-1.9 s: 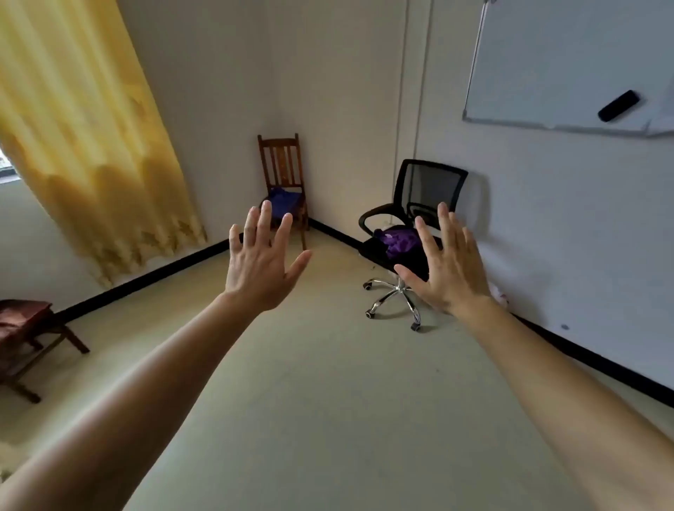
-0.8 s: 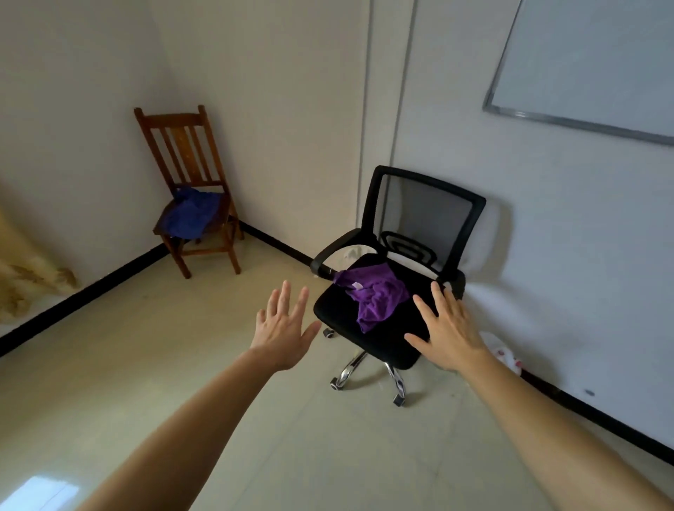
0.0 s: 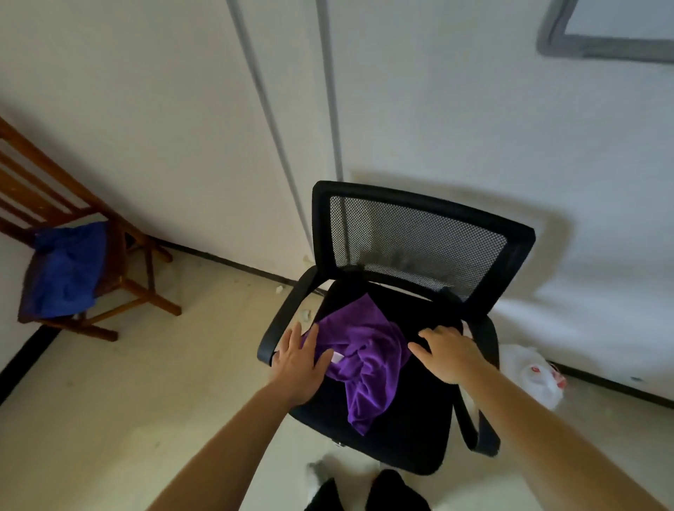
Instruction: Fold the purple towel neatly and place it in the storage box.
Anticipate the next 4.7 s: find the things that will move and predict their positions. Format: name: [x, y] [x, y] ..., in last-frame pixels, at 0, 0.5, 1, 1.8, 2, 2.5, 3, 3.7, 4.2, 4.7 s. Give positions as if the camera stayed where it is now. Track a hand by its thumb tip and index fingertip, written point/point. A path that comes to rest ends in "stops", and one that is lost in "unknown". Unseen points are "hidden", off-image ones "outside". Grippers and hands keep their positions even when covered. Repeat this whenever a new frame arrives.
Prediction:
purple towel: [364, 356] [364, 356] [358, 355] [406, 347] [394, 395] outside outside [372, 372] [332, 464] [338, 458]
left hand: [332, 348]/[316, 321] [320, 334]/[311, 318] [310, 337]/[310, 336] [306, 292]/[313, 287] [285, 298]/[284, 293] [145, 412]/[162, 430] [113, 243]/[150, 272] [179, 152]/[204, 191] [236, 443]/[249, 439] outside
right hand: [410, 343]/[421, 331] [369, 317]/[379, 305] [367, 324]/[373, 327] [490, 303]/[494, 280] [508, 320]/[519, 292] outside outside outside outside outside

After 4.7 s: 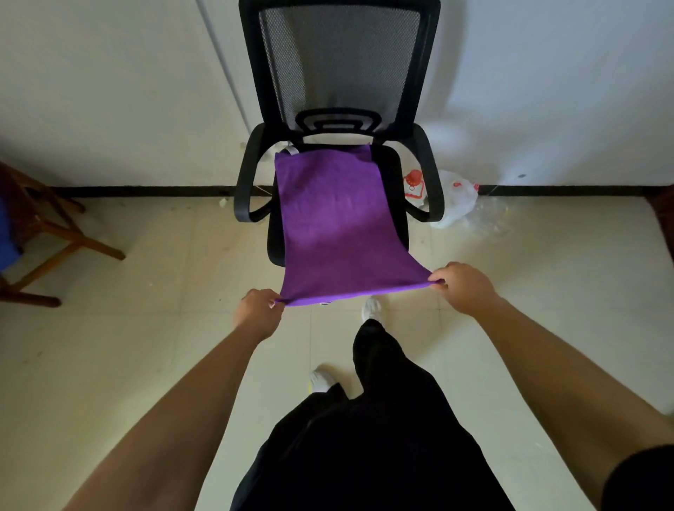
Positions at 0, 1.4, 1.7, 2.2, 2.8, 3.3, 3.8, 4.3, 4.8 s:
purple towel: [339, 230] [330, 219] [333, 194] [334, 205] [331, 205] [331, 206] [331, 199] [328, 197] [331, 210]
left hand: [279, 304]/[281, 301] [272, 263]/[269, 276] [270, 195]/[272, 196] [274, 169]/[275, 171] [288, 183]/[273, 171] [292, 253]/[285, 257] [280, 239]/[279, 240] [270, 227]/[268, 230] [279, 263]/[269, 259]
right hand: [434, 284]/[431, 281] [414, 246]/[422, 255] [389, 176]/[388, 176] [375, 156]/[375, 155] [364, 170]/[376, 159] [383, 236]/[394, 237] [387, 216]/[390, 226] [387, 212]/[391, 224] [390, 248]/[392, 245]

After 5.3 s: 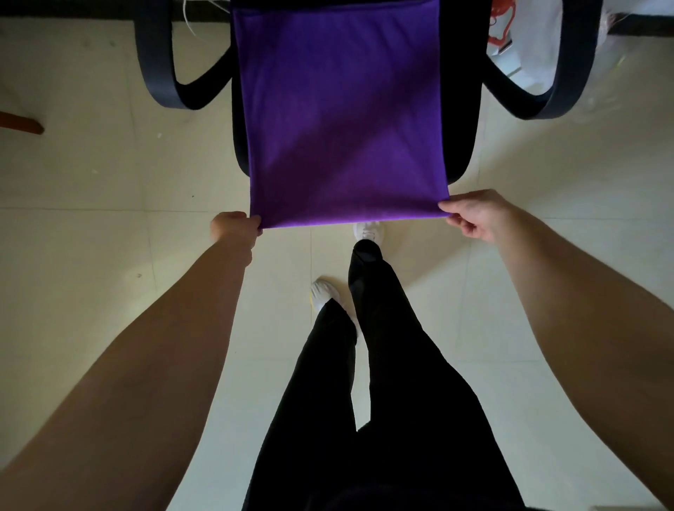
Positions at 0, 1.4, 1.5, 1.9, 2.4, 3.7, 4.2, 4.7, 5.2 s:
purple towel: [343, 114] [342, 89] [344, 89] [340, 89] [340, 89] [347, 94] [350, 94] [358, 95] [305, 97]
left hand: [255, 224]/[246, 220] [264, 46]/[235, 37] [279, 80]/[252, 42] [294, 144]/[284, 144] [290, 148]/[282, 51] [333, 152]/[339, 48] [337, 152]/[340, 46] [356, 137]/[337, 52] [230, 129]/[239, 126]
right hand: [438, 210]/[443, 206] [433, 27]/[432, 30] [430, 28]/[444, 11] [395, 136]/[403, 129] [335, 129]/[339, 64] [415, 93]/[432, 114] [426, 85]/[444, 109] [438, 69]/[448, 79] [270, 114]/[277, 106]

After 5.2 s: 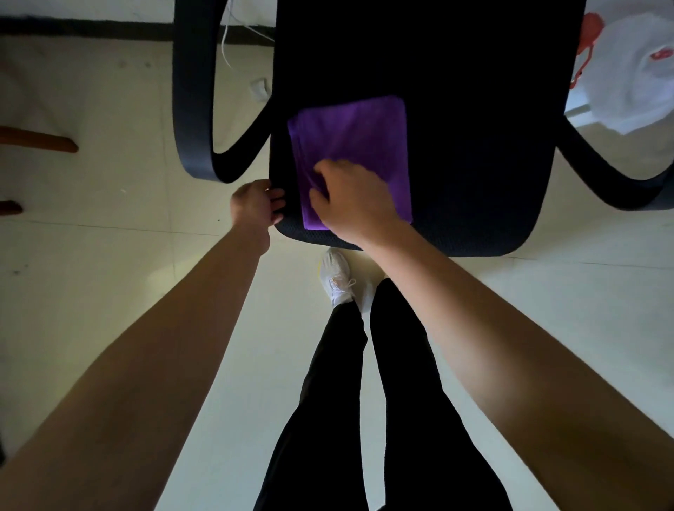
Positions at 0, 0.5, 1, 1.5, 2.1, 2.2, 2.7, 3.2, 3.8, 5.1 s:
purple towel: [351, 160] [346, 169] [346, 169] [348, 169] [418, 85] outside hidden hidden hidden outside
left hand: [267, 190]/[276, 186] [304, 174]/[300, 162] [325, 164]/[305, 129] [276, 156]/[278, 167] outside/[317, 48] unknown
right hand: [313, 187]/[321, 174] [373, 172]/[371, 147] [355, 201]/[376, 136] [398, 136]/[391, 157] unknown

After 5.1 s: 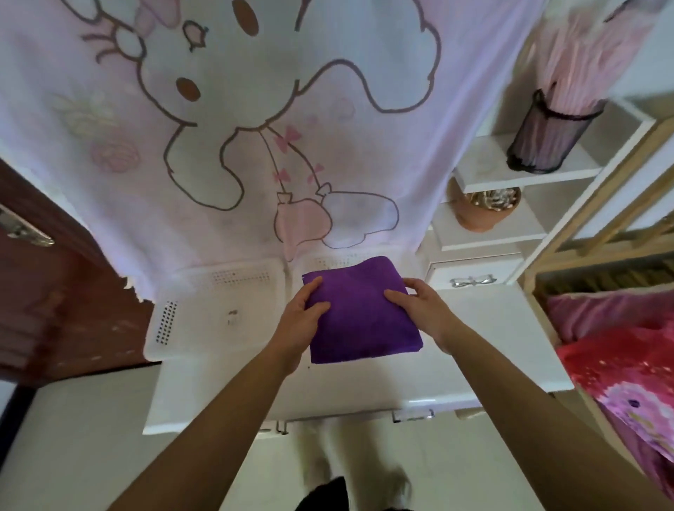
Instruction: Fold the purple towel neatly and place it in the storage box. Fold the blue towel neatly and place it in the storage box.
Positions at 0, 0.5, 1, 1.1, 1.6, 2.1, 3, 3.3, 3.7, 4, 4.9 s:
purple towel: [361, 311] [345, 290] [342, 294] [342, 294] [338, 296] [338, 296] [338, 296] [338, 296] hidden hidden hidden
left hand: [326, 304]/[323, 277] [321, 286]/[327, 267] [330, 290]/[321, 268] [336, 296]/[331, 273] [336, 320]/[336, 287] [329, 324]/[332, 278] [437, 270]/[431, 232] outside unknown
right hand: [384, 291]/[393, 284] [369, 291]/[373, 283] [366, 305]/[380, 295] [366, 307]/[379, 295] [370, 308]/[380, 282] [371, 321]/[354, 276] [523, 308]/[539, 294] unknown

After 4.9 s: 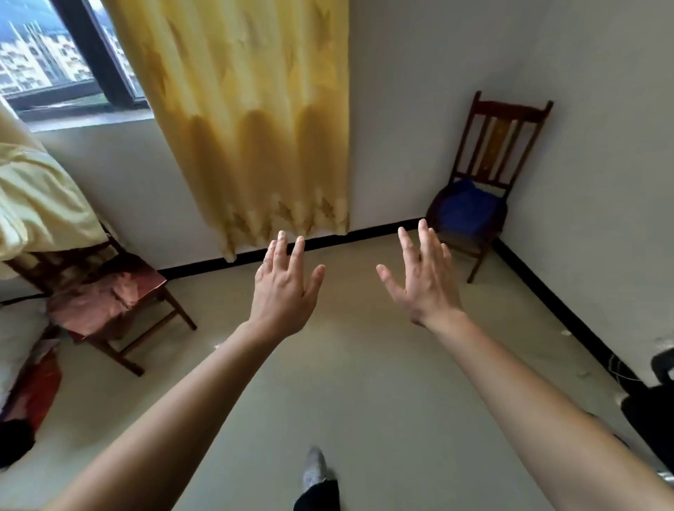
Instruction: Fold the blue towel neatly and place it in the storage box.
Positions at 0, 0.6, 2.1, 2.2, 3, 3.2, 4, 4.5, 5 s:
blue towel: [468, 208] [468, 208] [468, 208] [468, 208] [471, 208] [469, 207] [468, 203] [488, 161] [498, 115]
left hand: [319, 267]/[297, 238] [436, 140]/[427, 127] [453, 183]/[450, 183] [450, 191]/[445, 194] [440, 208]/[437, 207] [434, 206]/[428, 209] [442, 190]/[436, 194] [476, 133]/[473, 135] [485, 76]/[484, 69]
right hand: [384, 266]/[405, 232] [473, 162]/[498, 147] [478, 191]/[482, 191] [469, 200]/[473, 203] [466, 202]/[469, 200] [458, 203]/[451, 192] [466, 215]/[465, 213] [510, 163]/[516, 159] [567, 93]/[561, 99]

